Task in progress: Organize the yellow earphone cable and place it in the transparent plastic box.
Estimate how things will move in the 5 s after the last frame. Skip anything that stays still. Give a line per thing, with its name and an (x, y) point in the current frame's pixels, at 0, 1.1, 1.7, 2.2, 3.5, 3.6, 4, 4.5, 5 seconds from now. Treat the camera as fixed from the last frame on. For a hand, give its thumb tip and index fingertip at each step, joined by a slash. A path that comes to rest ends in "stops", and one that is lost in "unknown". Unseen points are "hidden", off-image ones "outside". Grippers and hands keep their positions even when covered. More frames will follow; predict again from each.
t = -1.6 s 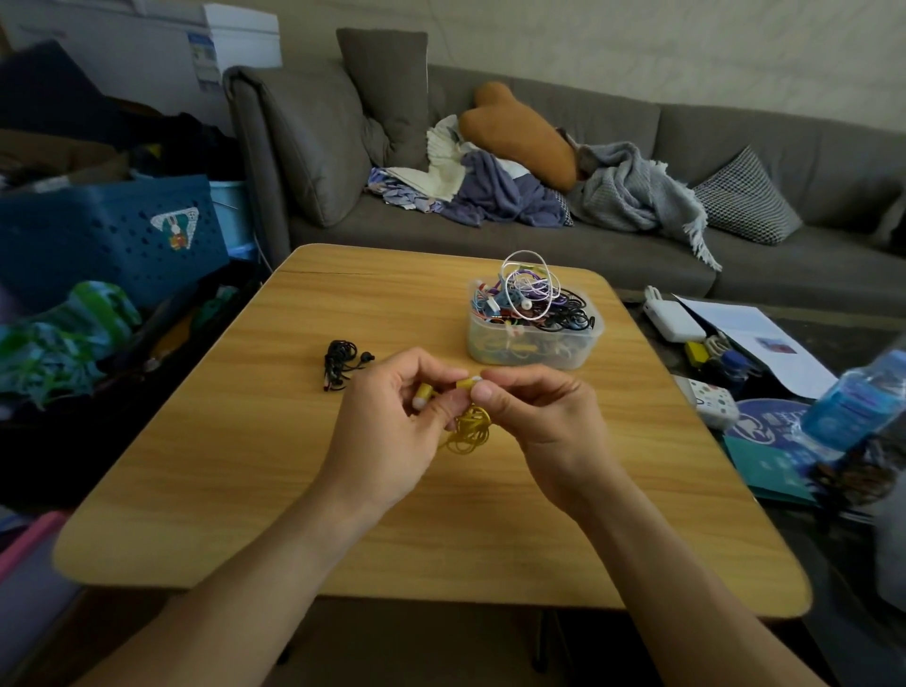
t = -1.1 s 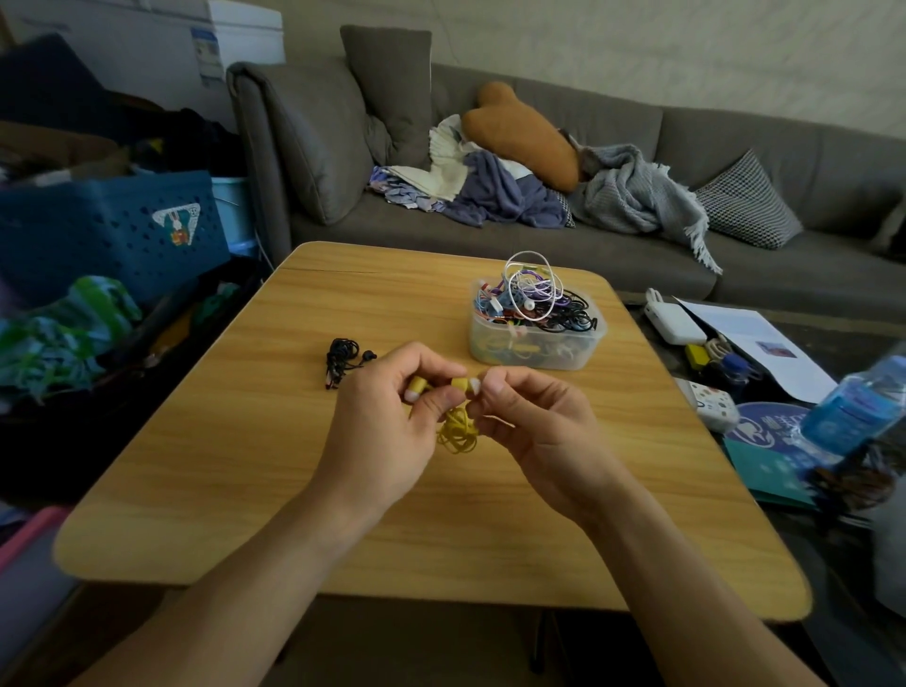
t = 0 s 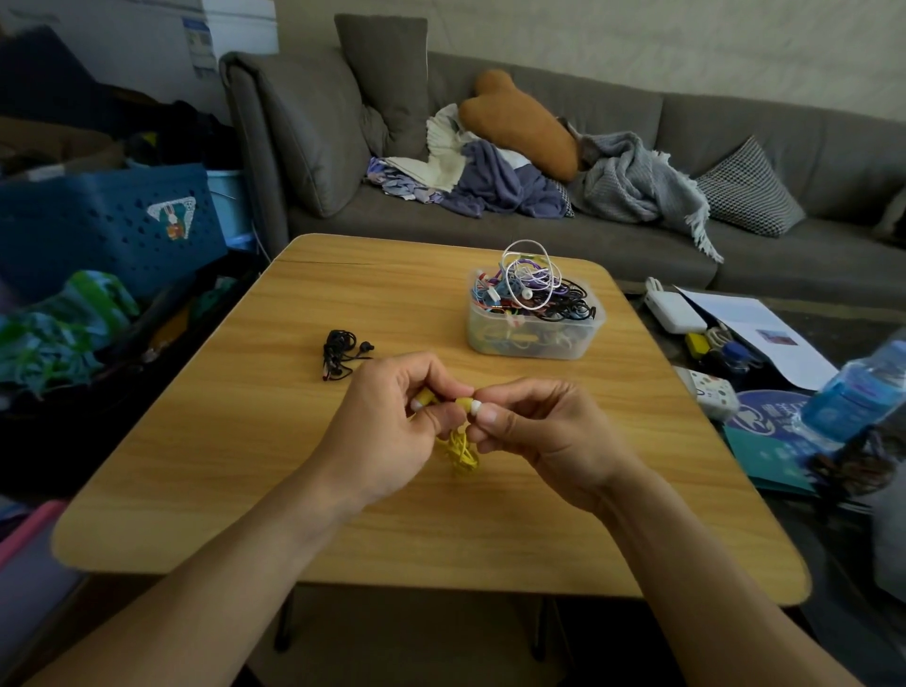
yellow earphones: (459, 436) (462, 441) (484, 457) (489, 462) (509, 463) (506, 464) (504, 457) (495, 469) (487, 461)
left hand: (468, 406)/(469, 398) (463, 400)/(472, 386) (470, 411)/(482, 400) (474, 413)/(490, 399) (491, 412)/(511, 406) (489, 409)/(506, 404) (486, 398)/(501, 390) (486, 408)/(500, 397) (493, 404)/(497, 397)
right hand: (482, 419)/(469, 405) (480, 410)/(471, 403) (486, 412)/(477, 397) (488, 407)/(482, 405) (501, 406)/(502, 411) (500, 408)/(501, 412) (499, 413)/(492, 400) (483, 428)/(492, 410) (498, 418)/(497, 396)

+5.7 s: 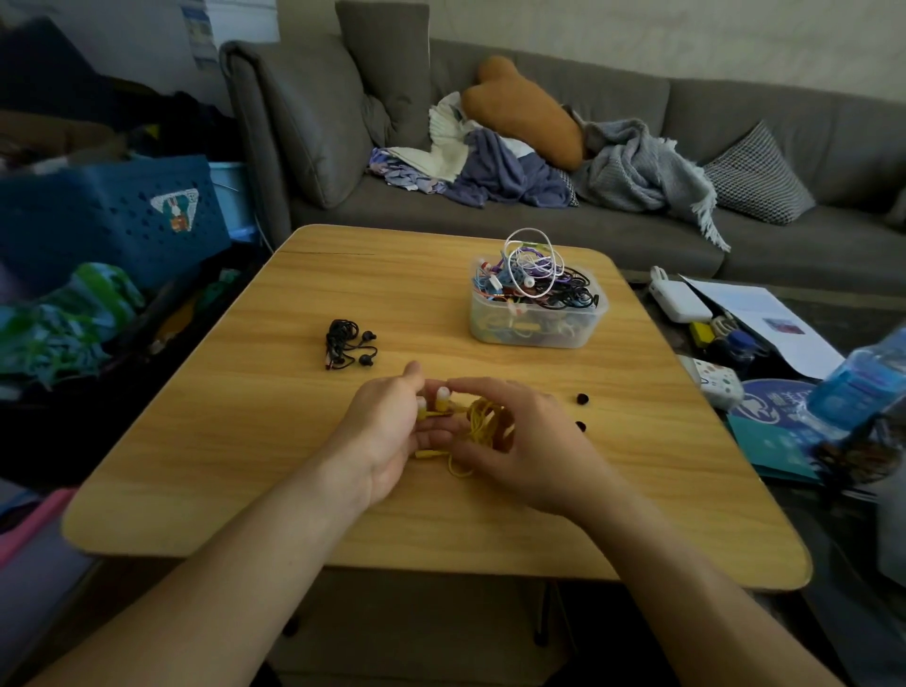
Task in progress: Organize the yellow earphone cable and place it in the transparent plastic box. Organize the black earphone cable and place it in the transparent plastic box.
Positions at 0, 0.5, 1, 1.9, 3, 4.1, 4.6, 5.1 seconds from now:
yellow earphones: (471, 424) (590, 274) (584, 276) (577, 277) stops
black earphones: (345, 343) (345, 343) (369, 342) (439, 368) (467, 441) (463, 413) (456, 426) (449, 437)
black ear tip: (582, 399) (582, 399) (582, 399) (582, 399) hidden (499, 368) (490, 372) (483, 385)
left hand: (418, 363)/(457, 390) (412, 321)/(415, 336) (372, 349)/(367, 326) (456, 330)/(475, 334) (479, 424)/(488, 411) (479, 373)/(474, 359) (478, 376)/(477, 366) (477, 386)/(475, 377)
right hand: (449, 449)/(441, 373) (572, 268)/(574, 261) (562, 269)/(562, 285) (469, 343)/(471, 321) (535, 353)/(533, 366) (493, 392)/(497, 370) (504, 385)/(487, 357) (494, 397)/(481, 384)

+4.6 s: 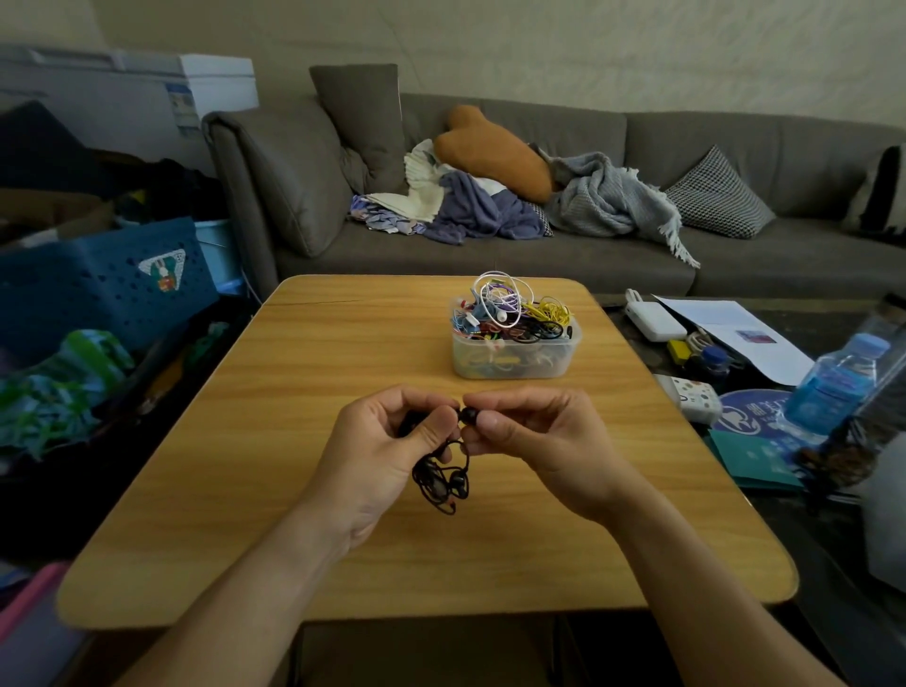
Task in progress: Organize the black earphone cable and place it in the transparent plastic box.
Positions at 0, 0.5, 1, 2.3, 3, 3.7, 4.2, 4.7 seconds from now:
black earphones: (440, 469) (435, 480) (420, 502) (435, 482) (431, 454) (446, 495) (447, 492) (453, 498)
black ear tip: (469, 415) (463, 428) (457, 457) hidden hidden hidden hidden hidden
left hand: (457, 419)/(457, 408) (458, 429)/(457, 419) (453, 455)/(449, 450) (450, 428)/(443, 429) (427, 408)/(440, 404) (487, 444)/(491, 429) (473, 434)/(483, 437) (477, 428)/(488, 427)
right hand: (484, 425)/(466, 399) (475, 437)/(462, 426) (468, 465)/(453, 456) (450, 437)/(441, 417) (457, 477)/(463, 443) (494, 421)/(491, 435) (560, 459)/(557, 452) (513, 424)/(496, 414)

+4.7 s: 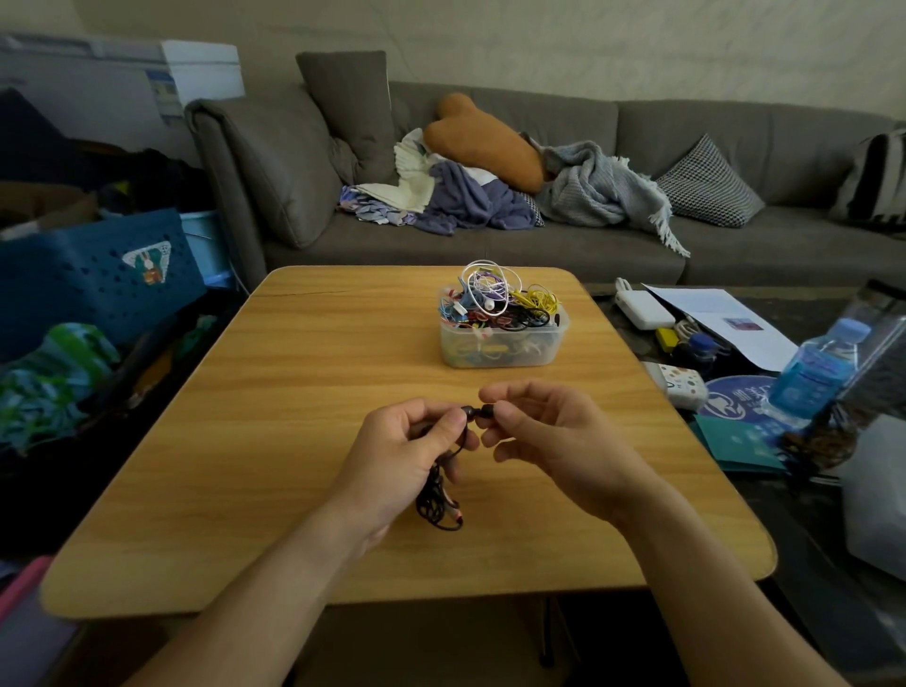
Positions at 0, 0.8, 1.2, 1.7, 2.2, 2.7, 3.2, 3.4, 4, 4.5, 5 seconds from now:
black earphones: (439, 484) (425, 491) (416, 504) (420, 506) (433, 505) (402, 501) (426, 470) (437, 451) (482, 350) (519, 285) (511, 305)
black ear tip: (487, 411) (466, 415) (459, 420) (460, 420) (451, 412) (445, 404) (440, 398) hidden hidden hidden hidden
left hand: (462, 414)/(473, 413) (454, 412)/(460, 422) (449, 419)/(452, 425) (448, 415)/(450, 426) (438, 409)/(444, 417) (449, 422)/(449, 432) (437, 400)/(449, 409) (432, 400)/(449, 399) (452, 352)/(462, 344) (478, 336)/(465, 284) (479, 350)/(461, 292)
right hand: (498, 410)/(482, 401) (478, 415)/(460, 406) (469, 417)/(453, 411) (468, 425)/(450, 412) (455, 424)/(449, 406) (452, 431)/(447, 413) (463, 403)/(467, 357) (425, 507)/(447, 381) (515, 360)/(503, 341) (530, 270)/(540, 259) (525, 296)/(520, 300)

